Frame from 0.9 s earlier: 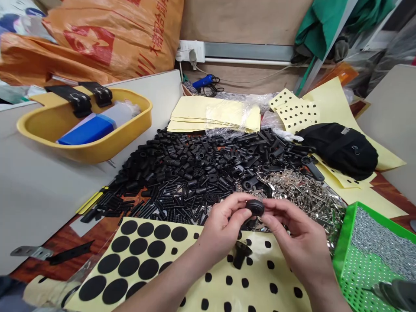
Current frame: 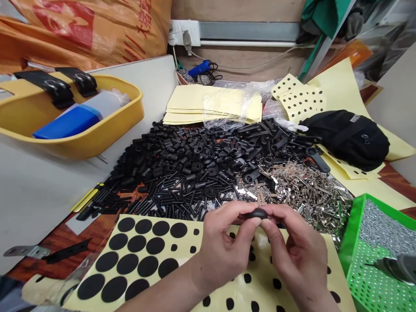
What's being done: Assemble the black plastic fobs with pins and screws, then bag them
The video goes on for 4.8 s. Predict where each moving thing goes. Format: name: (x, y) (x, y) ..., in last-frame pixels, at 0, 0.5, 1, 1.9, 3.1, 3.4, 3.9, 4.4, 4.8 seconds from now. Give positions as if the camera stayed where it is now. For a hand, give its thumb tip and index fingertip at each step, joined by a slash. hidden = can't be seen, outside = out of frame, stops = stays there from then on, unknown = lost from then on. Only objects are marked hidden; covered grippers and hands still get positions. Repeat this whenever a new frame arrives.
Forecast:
black plastic fob arm with round head: (256, 214) (253, 215) (254, 208) (224, 188) (247, 203) stops
short black plastic fob piece with pin: (243, 256) (243, 256) (241, 256) (239, 255) (266, 208) (259, 206) (253, 204) stops
left hand: (257, 220)/(262, 213) (256, 209)/(259, 198) (254, 212)/(257, 208) (229, 187)/(230, 181) (253, 208)/(255, 199) (251, 211)/(256, 201) (249, 209)/(254, 195) (248, 211)/(249, 189) (248, 210)/(251, 190)
right hand: (266, 220)/(259, 215) (265, 211)/(261, 205) (260, 213)/(256, 210) (251, 238)/(245, 241) (282, 210)/(279, 213) (275, 210)/(272, 213) (269, 208)/(264, 208) (264, 209)/(260, 209) (264, 211)/(261, 210)

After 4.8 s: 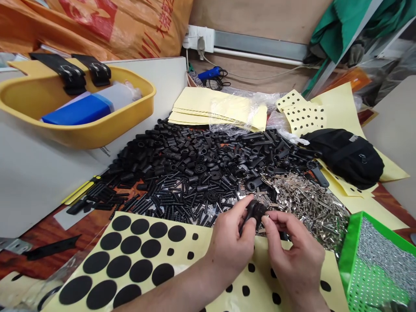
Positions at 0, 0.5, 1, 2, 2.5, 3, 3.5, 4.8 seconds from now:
black plastic fob arm with round head: (250, 213) (250, 216) (255, 219) (261, 214) (266, 219) (265, 223) (262, 225) (262, 226)
short black plastic fob piece with pin: (259, 211) (259, 211) (264, 216) (268, 212) (272, 217) (270, 222) (271, 218) (272, 221)
left hand: (252, 218)/(255, 198) (253, 218)/(255, 196) (263, 226)/(271, 207) (265, 214)/(270, 202) (265, 211)/(272, 207) (266, 220)/(270, 216) (273, 241)/(262, 202) (262, 239)/(268, 202)
right hand: (269, 220)/(267, 219) (267, 218)/(263, 218) (271, 216)/(266, 207) (267, 228)/(275, 211) (268, 233)/(274, 212) (272, 236)/(274, 222) (282, 218)/(275, 211) (270, 228)/(273, 212)

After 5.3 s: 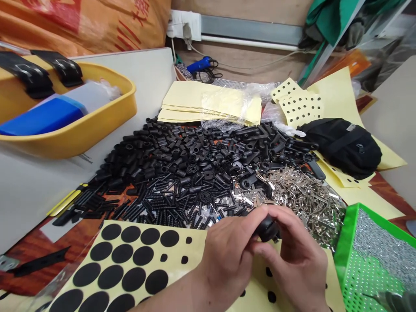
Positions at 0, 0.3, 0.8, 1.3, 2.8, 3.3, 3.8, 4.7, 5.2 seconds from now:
black plastic fob arm with round head: (264, 229) (265, 227) (258, 228) (254, 219) (310, 305) (310, 274) (333, 297) hidden outside
short black plastic fob piece with pin: (272, 231) (273, 228) (272, 224) (261, 221) (318, 279) (325, 267) (349, 309) hidden outside
left hand: (256, 234)/(267, 208) (253, 235)/(267, 209) (267, 256)/(272, 211) (256, 223)/(259, 210) unknown
right hand: (256, 238)/(266, 212) (262, 233)/(265, 213) (256, 226)/(264, 214) (265, 233)/(264, 214) unknown

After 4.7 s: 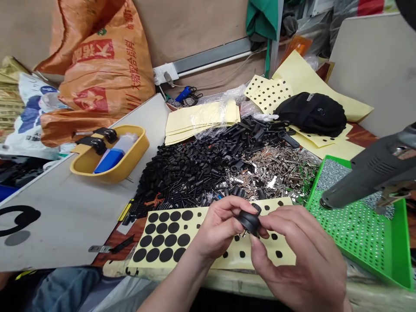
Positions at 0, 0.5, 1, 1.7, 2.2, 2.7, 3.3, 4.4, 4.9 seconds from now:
black plastic fob arm with round head: (249, 223) (279, 226) (271, 232) (275, 235) (290, 245) (287, 244) (287, 242) (285, 239) (271, 244)
short black plastic fob piece with pin: (255, 214) (284, 219) hidden hidden hidden hidden hidden hidden hidden
gray electric screwdriver: (370, 172) (370, 172) (393, 168) outside outside outside outside outside (314, 230)
left hand: (246, 225)/(254, 212) (279, 227)/(283, 217) (271, 213)/(276, 211) (278, 217)/(281, 215) (301, 226)/(297, 226) (290, 223)/(293, 226) (292, 222)/(293, 224) (289, 218)/(292, 225) (277, 220)/(278, 225)
right hand: (259, 233)/(259, 227) (287, 229)/(286, 230) (414, 205)/(379, 167) (385, 212)/(382, 206) (394, 216)/(398, 207) (372, 198)/(388, 210) (395, 200)/(401, 213) outside (353, 226)/(338, 214)

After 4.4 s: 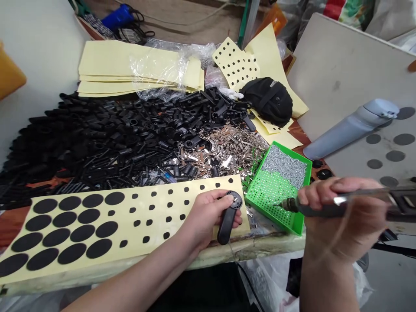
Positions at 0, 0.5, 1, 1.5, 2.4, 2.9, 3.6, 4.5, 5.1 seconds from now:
black plastic fob arm with round head: (228, 217) (215, 224) (210, 224) (210, 225) (215, 224) (215, 222) (217, 224) (218, 218) (216, 218)
gray electric screwdriver: (358, 202) (313, 211) (293, 207) (287, 195) (403, 191) (345, 186) (344, 190) (288, 223) (284, 214)
left hand: (235, 197)/(237, 203) (224, 200)/(224, 205) (218, 201)/(218, 203) (219, 203)/(219, 206) (227, 203)/(224, 200) (228, 203)/(226, 203) (230, 205)/(227, 202) (223, 215)/(223, 210) (221, 215)/(223, 212)
right hand: (357, 192)/(341, 193) (309, 215)/(285, 197) (264, 215)/(260, 195) (226, 197)/(240, 193) (369, 181)/(344, 183) (302, 179)/(307, 185) (301, 184)/(304, 188) unknown

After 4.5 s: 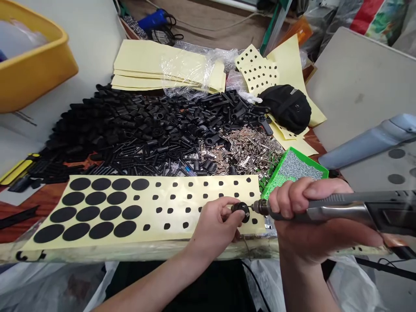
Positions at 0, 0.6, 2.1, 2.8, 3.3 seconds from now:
black plastic fob arm with round head: (239, 213) (237, 213) (207, 208) (212, 212) (216, 218)
gray electric screwdriver: (341, 210) (335, 203) (348, 198) stops
left hand: (245, 210)/(243, 206) (243, 210)/(243, 208) (213, 221)/(205, 190) (211, 226)/(207, 195) (213, 236)/(215, 198)
right hand: (398, 236)/(314, 201) (312, 205)/(299, 199) (236, 224)/(244, 203) (215, 212)/(214, 199) (219, 221)/(213, 209)

